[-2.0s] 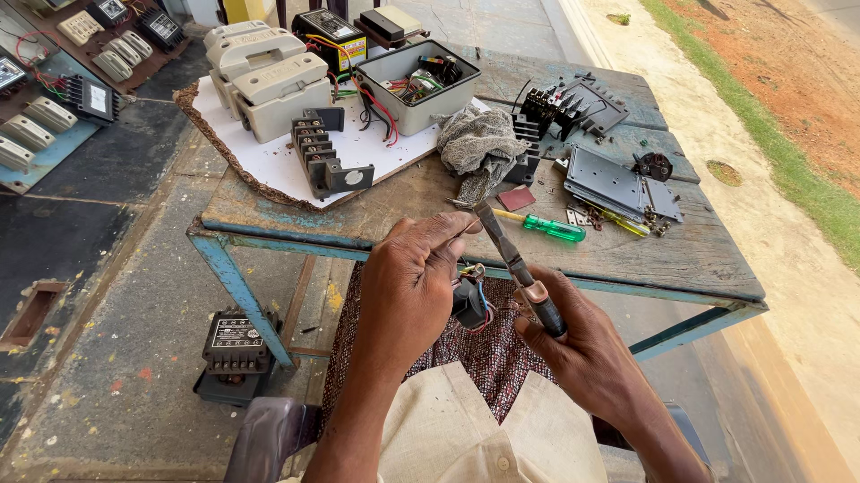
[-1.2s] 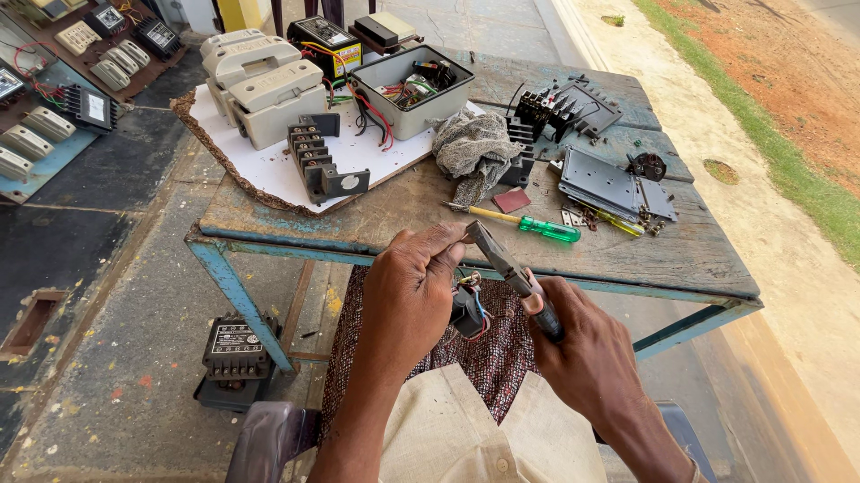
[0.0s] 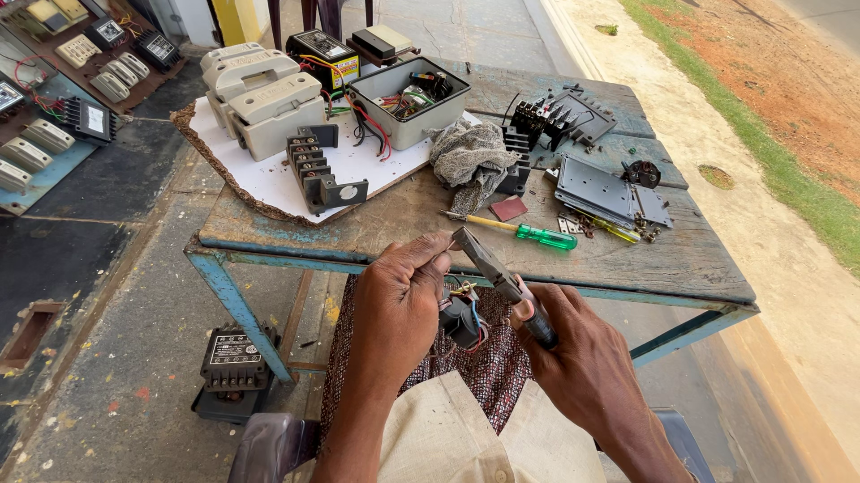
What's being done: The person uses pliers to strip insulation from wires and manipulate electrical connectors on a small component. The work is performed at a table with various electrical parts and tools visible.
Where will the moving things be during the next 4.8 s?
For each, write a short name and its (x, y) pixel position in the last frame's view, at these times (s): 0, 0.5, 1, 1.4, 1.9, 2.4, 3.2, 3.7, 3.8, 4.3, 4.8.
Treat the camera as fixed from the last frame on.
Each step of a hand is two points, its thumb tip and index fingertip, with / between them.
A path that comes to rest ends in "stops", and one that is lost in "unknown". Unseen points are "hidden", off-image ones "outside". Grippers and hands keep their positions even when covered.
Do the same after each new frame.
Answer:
pliers with pink and black handles: (505, 286) (510, 289) (510, 290) (511, 293) (512, 290) (532, 284) (531, 290) (531, 290) (532, 292) (531, 292) (554, 299)
small black component with colored wires: (461, 318) (466, 320) (470, 327) (471, 328) (468, 328) (473, 324) (480, 333) (481, 337) (484, 339) (491, 347) (488, 338)
left hand: (448, 261)/(454, 240) (453, 262)/(459, 240) (456, 265)/(463, 252) (458, 265)/(462, 244) (455, 265)/(457, 245) (460, 261)/(471, 240) (467, 269)/(476, 248) (467, 270)/(479, 243) (469, 272)/(478, 245) (467, 279)/(475, 250) (473, 282)/(491, 255)
right hand: (515, 312)/(521, 293) (514, 316)/(530, 316) (523, 318)/(530, 319) (517, 323)/(528, 307) (517, 315)/(527, 287) (529, 314)/(547, 291) (538, 317)/(548, 298) (538, 324)/(548, 304) (535, 318)/(550, 305) (540, 311)/(544, 282) (555, 339)/(541, 327)

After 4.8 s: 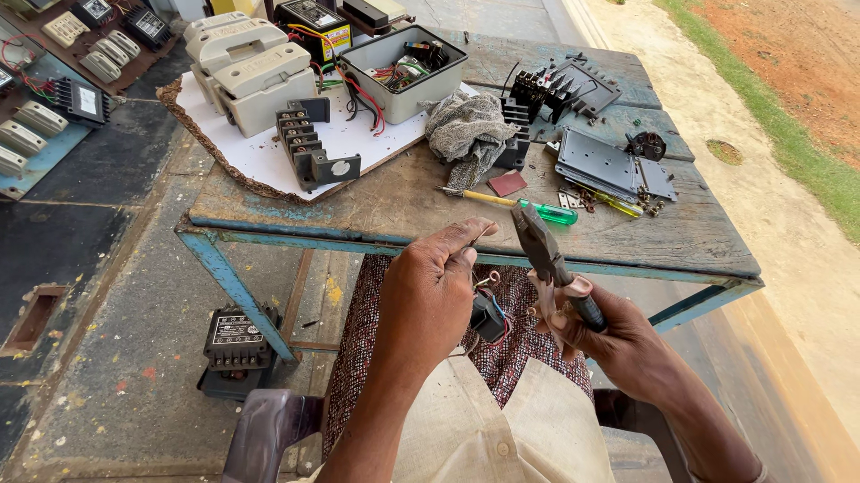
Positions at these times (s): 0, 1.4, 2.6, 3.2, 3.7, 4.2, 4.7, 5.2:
pliers with pink and black handles: (555, 275) (574, 326) (570, 331) (563, 330) stops
small black component with colored wires: (486, 314) (489, 316) (490, 322) (485, 323) (482, 333) (479, 332) (482, 332) (479, 338)
left hand: (472, 257)/(490, 229) (495, 262)/(510, 239) (493, 267)/(511, 244) (492, 269)/(506, 246) (491, 271)/(500, 249) (492, 274)/(498, 253) (489, 275)/(504, 251) (482, 280)/(495, 257)
right hand: (555, 315)/(542, 304) (606, 358)/(566, 388) (604, 356)/(564, 394) (603, 360)/(546, 384) (582, 351)/(550, 380) (595, 360)/(549, 372) (602, 361)/(552, 376) (580, 358)/(548, 373)

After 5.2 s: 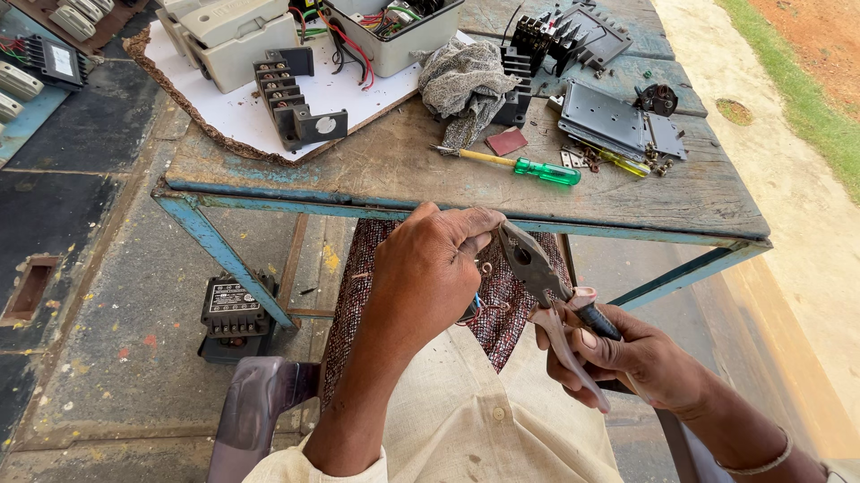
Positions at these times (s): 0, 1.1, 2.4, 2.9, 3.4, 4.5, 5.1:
pliers with pink and black handles: (559, 301) (556, 303) (534, 296) (568, 306) (598, 313) (616, 329) (634, 346)
small black component with colored wires: (473, 307) hidden hidden hidden hidden (496, 284) (507, 309)
left hand: (477, 245)/(492, 220) (464, 231)/(484, 196) (472, 240)/(476, 211) (473, 242)/(493, 203) (477, 248)/(509, 223) (506, 255)/(530, 238) (534, 277)/(545, 262)
right hand: (581, 327)/(546, 343) (588, 347)/(540, 327) (545, 345)/(516, 352) (622, 354)/(537, 338) (658, 345)/(570, 359) (656, 387)/(611, 367) (690, 395)/(620, 384)

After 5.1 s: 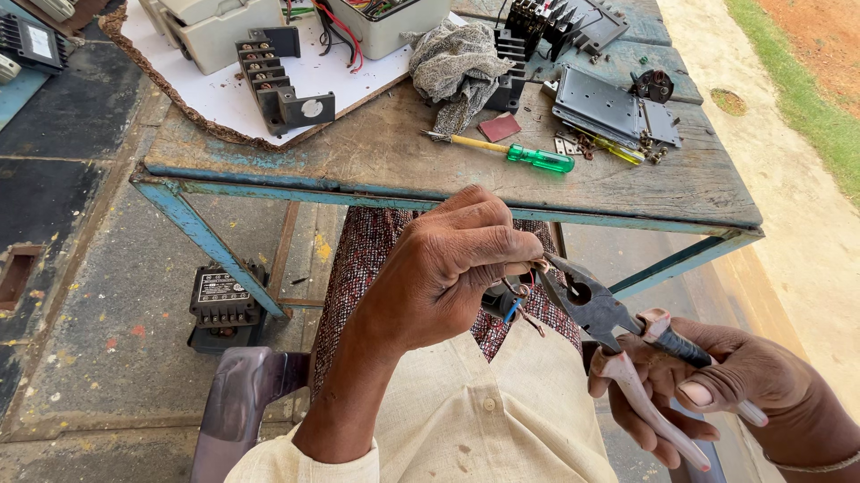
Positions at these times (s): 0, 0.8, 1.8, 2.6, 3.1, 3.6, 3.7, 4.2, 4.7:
pliers with pink and black handles: (629, 338) (619, 341) (598, 319) (589, 313) (571, 310) (566, 304) (554, 302) (567, 311) (563, 311)
small black component with colored wires: (501, 299) (496, 297) (489, 289) (473, 284) (478, 300) (483, 302) (478, 295) stops
left hand: (529, 267)/(541, 251) (519, 261)/(531, 255) (501, 243)/(515, 239) (467, 244)/(504, 232) (463, 240)/(493, 219) (462, 239)/(492, 218) (460, 231)/(487, 208) (472, 226)/(492, 213) (472, 229)/(495, 219)
right hand: (684, 387)/(613, 376) (683, 378)/(606, 381) (652, 350)/(578, 350) (630, 340)/(569, 343) (614, 342)/(549, 344) (603, 340)/(542, 336) (597, 341)/(536, 341) (602, 359)/(552, 339) (581, 370)/(551, 344)

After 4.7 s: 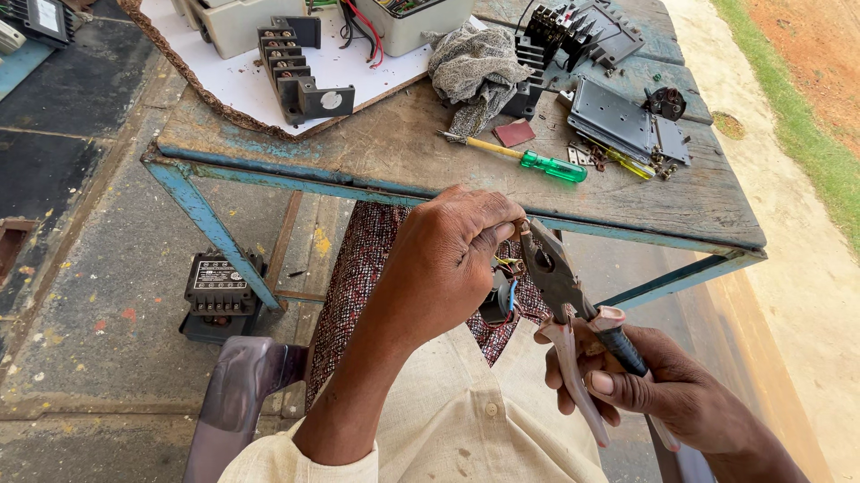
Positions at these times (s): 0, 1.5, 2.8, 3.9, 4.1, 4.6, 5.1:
pliers with pink and black handles: (578, 317) (584, 303) (607, 272) (618, 272) (622, 272) stops
small black component with colored wires: (497, 295) (500, 302) (499, 316) hidden hidden hidden hidden
left hand: (498, 228)/(523, 219) (488, 232)/(513, 212) (506, 238)/(520, 227) (505, 252)/(515, 237) stops
right hand: (595, 376)/(563, 348) (604, 352)/(561, 337) (608, 307)/(633, 232) (649, 319)/(655, 226) (650, 304)/(654, 227) (662, 300)/(650, 227) (653, 299)/(657, 230)

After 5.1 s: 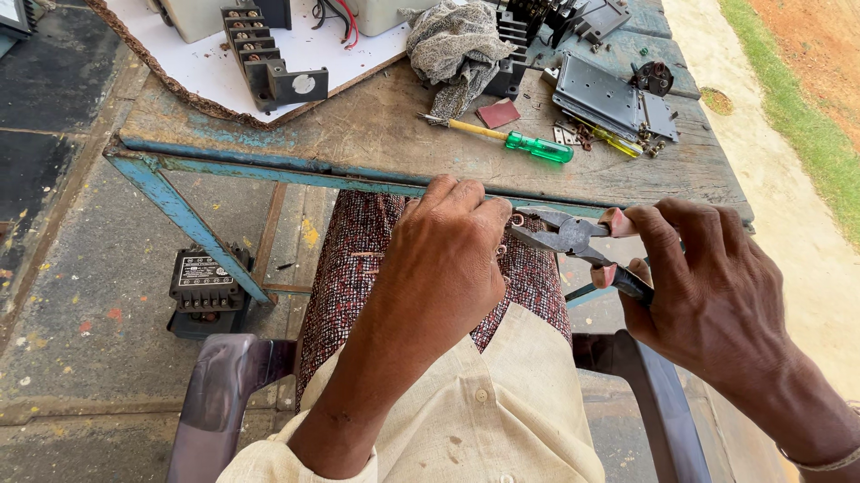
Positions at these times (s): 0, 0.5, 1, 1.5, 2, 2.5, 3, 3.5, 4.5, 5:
pliers with pink and black handles: (602, 248) (604, 247) (600, 252) (598, 246) (602, 244) (605, 245) (602, 238) (611, 238) (600, 268) (602, 262)
right hand: (635, 281)/(637, 211) (638, 282)/(635, 203) (636, 277)/(628, 215) (636, 278)/(633, 206) (625, 262)/(633, 201) (629, 264)/(628, 211) (650, 265)/(632, 199) (638, 281)/(634, 207) (616, 291)/(624, 270) (614, 306)/(619, 259)

